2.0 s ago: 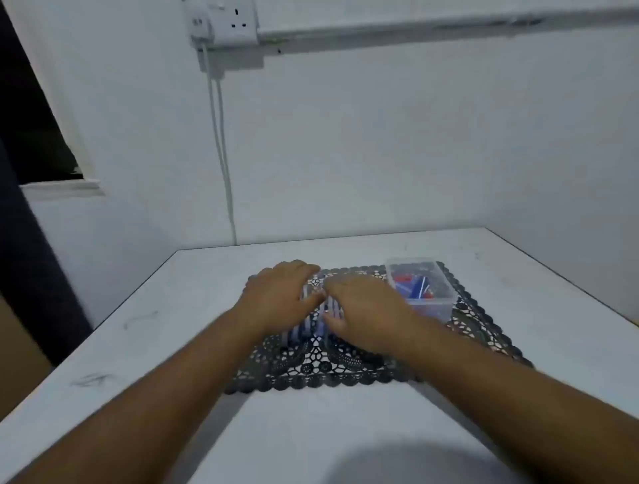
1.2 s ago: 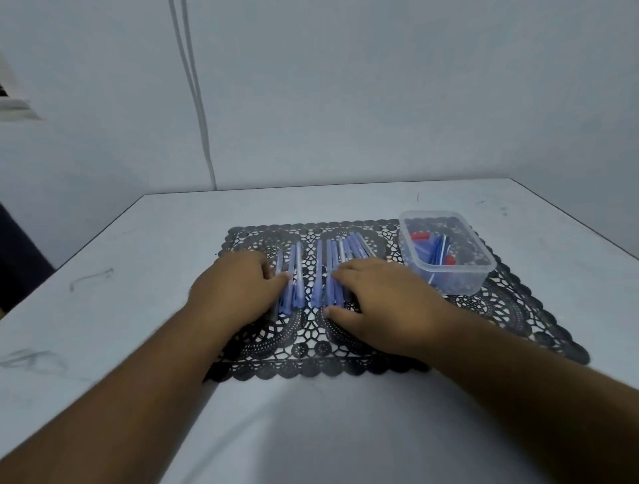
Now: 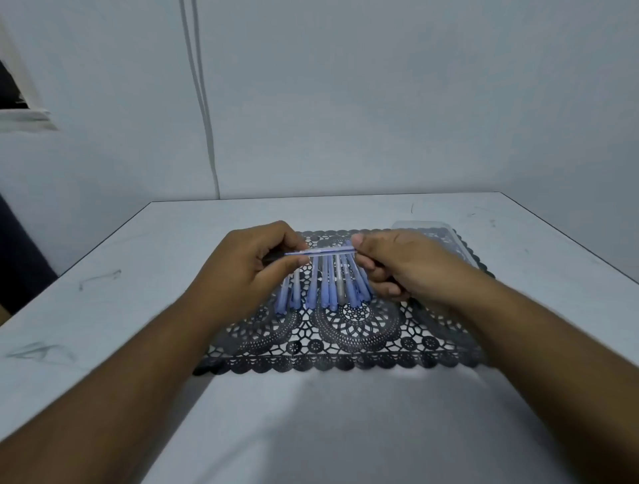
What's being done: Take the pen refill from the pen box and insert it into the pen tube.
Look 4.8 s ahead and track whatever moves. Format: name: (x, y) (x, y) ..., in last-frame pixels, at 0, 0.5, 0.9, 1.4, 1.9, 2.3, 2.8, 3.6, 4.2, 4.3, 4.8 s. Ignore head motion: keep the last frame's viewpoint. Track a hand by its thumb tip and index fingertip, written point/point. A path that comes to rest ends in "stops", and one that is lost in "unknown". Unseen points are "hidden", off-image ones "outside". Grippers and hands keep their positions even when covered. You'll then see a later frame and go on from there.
clear pen tube with grey grip: (313, 252) (318, 258) (311, 250) (312, 252) (343, 314) (354, 330) (340, 324) stops
thin blue pen refill: hidden hidden hidden (344, 244) (367, 197) (344, 224) (342, 233) (330, 228) (316, 221) (292, 211) (253, 265)
left hand: (307, 256)/(304, 257) (305, 260)/(300, 266) (301, 253)/(294, 261) (302, 256)/(298, 264) (343, 310)/(336, 311) (353, 329)/(347, 325) (308, 250)/(309, 237) (295, 231)/(294, 232) (277, 226)/(277, 228) (261, 227)/(262, 234) (245, 279)/(240, 286)
right hand: (351, 237)/(372, 269) (353, 244)/(359, 255) (354, 244)/(354, 239) (369, 240)/(368, 248) (420, 188)/(414, 196) (390, 210)/(384, 221) (381, 218)/(375, 226) (368, 225)/(361, 223) (394, 211)/(390, 211) (417, 199)/(410, 200) (409, 213)/(393, 213)

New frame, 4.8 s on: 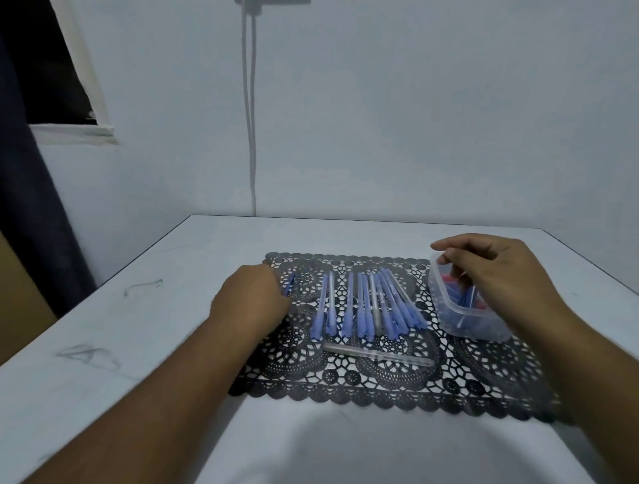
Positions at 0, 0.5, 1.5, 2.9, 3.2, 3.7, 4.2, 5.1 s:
clear pen tube with grey grip: (377, 355) (377, 355) (394, 348) (337, 247) (325, 251) (300, 245) (342, 252) (353, 266)
thin blue pen refill: (290, 285) (294, 286) (304, 288) hidden hidden hidden hidden hidden
thin blue pen refill: hidden hidden hidden (390, 255) (382, 270) (366, 265) (444, 239) (435, 251)
left hand: (280, 298)/(275, 305) (325, 281)/(308, 295) (395, 346)/(386, 345) (335, 257)/(340, 261) (347, 260)/(354, 256) (337, 253)/(334, 264) (339, 246)/(342, 281) (351, 258)/(337, 293)
right hand: (453, 246)/(437, 245) (464, 256)/(470, 274) (458, 291)/(470, 291) (408, 268)/(404, 286) (393, 277)/(389, 301) (398, 251)/(381, 287) (480, 220)/(463, 257) (468, 225)/(460, 270)

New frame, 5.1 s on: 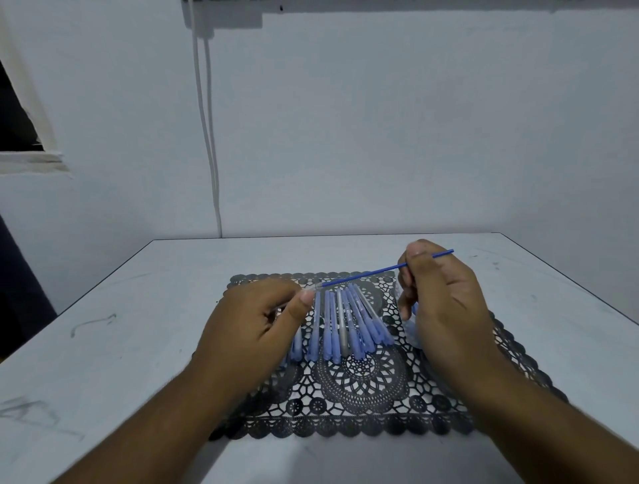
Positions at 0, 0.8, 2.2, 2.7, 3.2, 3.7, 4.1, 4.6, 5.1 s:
clear pen tube with grey grip: (312, 288) (315, 296) (312, 300) (319, 304) (325, 308) (325, 308) (327, 312) (333, 315) (322, 292)
thin blue pen refill: (387, 269) (383, 272) (332, 296) hidden hidden hidden hidden hidden hidden
left hand: (306, 282)/(296, 318) (311, 291)/(301, 326) (318, 298)/(307, 316) (324, 301)/(318, 310) (329, 305)/(317, 312) (329, 302)/(315, 314) (332, 309)/(315, 318) (336, 310)/(311, 324) (313, 299)/(317, 287)
right hand: (415, 243)/(415, 287) (408, 241)/(413, 287) (350, 301)/(353, 288) (344, 304)/(341, 302) (344, 300)/(352, 330) (346, 312)/(344, 308) (344, 301)/(357, 333) (343, 318)/(362, 328) (358, 291)/(364, 315)

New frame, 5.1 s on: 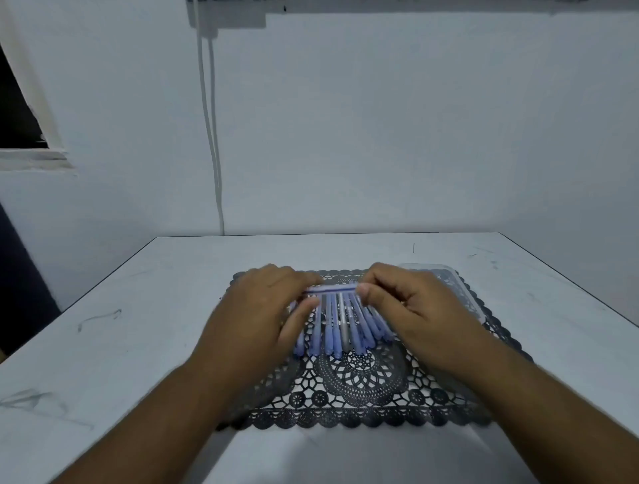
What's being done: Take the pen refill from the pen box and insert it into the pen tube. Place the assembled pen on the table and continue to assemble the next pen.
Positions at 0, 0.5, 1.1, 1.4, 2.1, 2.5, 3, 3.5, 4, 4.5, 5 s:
clear pen tube with grey grip: (326, 288) (324, 282) (345, 266) (331, 269) stops
clear pen tube with blue grip: hidden (289, 327) (289, 327) (289, 327) (291, 270) (331, 283) (330, 282) (325, 278) (321, 304) (358, 367) (351, 360)
thin blue pen refill: hidden hidden hidden hidden hidden hidden hidden (370, 278) (402, 231) (358, 267) (354, 273)
left hand: (317, 295)/(320, 283) (306, 283)/(314, 284) (318, 271)/(317, 273) (304, 255)/(298, 255) (290, 281)/(275, 291) (313, 278)/(315, 276) (311, 273)/(301, 295) (301, 271)/(295, 293) (314, 300)/(309, 310) (353, 367)/(344, 356) (331, 279)/(330, 263)
right hand: (361, 287)/(366, 310) (377, 266)/(383, 302) (409, 247)/(407, 258) (415, 250)/(411, 260) (385, 264)/(378, 281) (377, 264)/(380, 313) (368, 285)/(380, 296) (382, 283)/(382, 263) (446, 229)/(446, 223) (405, 248)/(407, 258) (389, 259)/(393, 272)

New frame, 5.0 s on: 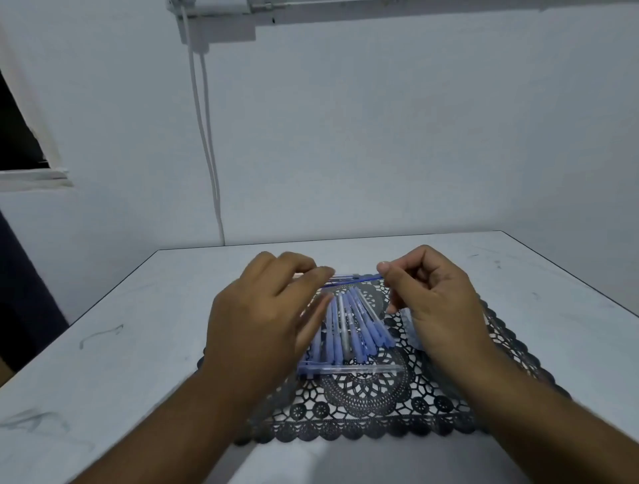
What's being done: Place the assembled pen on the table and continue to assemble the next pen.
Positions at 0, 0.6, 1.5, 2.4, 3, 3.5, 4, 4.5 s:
clear pen tube with blue grip: (349, 369) (349, 369) (349, 369) (353, 375) (337, 309) (303, 282) (282, 274) (284, 277)
thin blue pen refill: (349, 280) (333, 285) (257, 320) (257, 320) hidden hidden hidden hidden
thin blue pen refill: hidden hidden hidden (422, 256) (413, 240) (373, 276) (361, 288) (360, 294)
left hand: (324, 288)/(323, 272) (304, 284)/(303, 286) (241, 321)/(245, 326) (351, 374)/(345, 360) (321, 328)/(329, 322) (291, 292)/(296, 285) (269, 281)/(276, 274) (270, 282)/(278, 275)
right hand: (383, 265)/(388, 278) (366, 287)/(364, 283) (426, 269)/(436, 295) (423, 253)/(426, 271) (404, 248)/(401, 260) (377, 278)/(391, 311) (371, 296)/(385, 320) (369, 298)/(391, 323)

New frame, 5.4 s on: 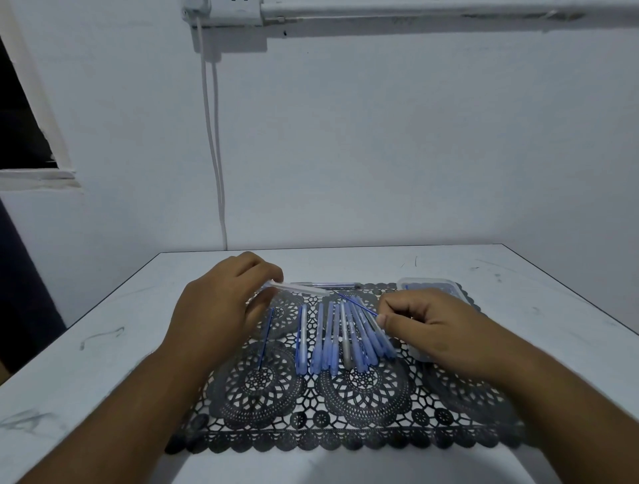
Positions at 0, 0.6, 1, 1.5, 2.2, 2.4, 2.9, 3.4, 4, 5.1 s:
clear pen tube with blue grip: (290, 287) (292, 289) (298, 298) (306, 301) (294, 294) (290, 290) (297, 296) (300, 298) (325, 310) (324, 302)
thin blue pen refill: (367, 309) (364, 318) (366, 322) (368, 323) (368, 318) (366, 316) (368, 319) (366, 321) (389, 289) (368, 290)
left hand: (271, 290)/(278, 283) (275, 292)/(282, 284) (280, 304)/(290, 292) (288, 304)/(296, 294) (275, 295)/(283, 287) (271, 292)/(278, 284) (280, 299)/(287, 289) (282, 302)/(290, 293) (317, 318)/(318, 315) (312, 306)/(315, 301)
right hand: (378, 315)/(407, 333) (377, 321)/(405, 341) (377, 327)/(407, 347) (378, 327)/(407, 347) (381, 324)/(412, 343) (381, 324)/(412, 342) (380, 325)/(411, 346) (379, 327)/(407, 344) (380, 285)/(383, 271) (374, 293)/(376, 289)

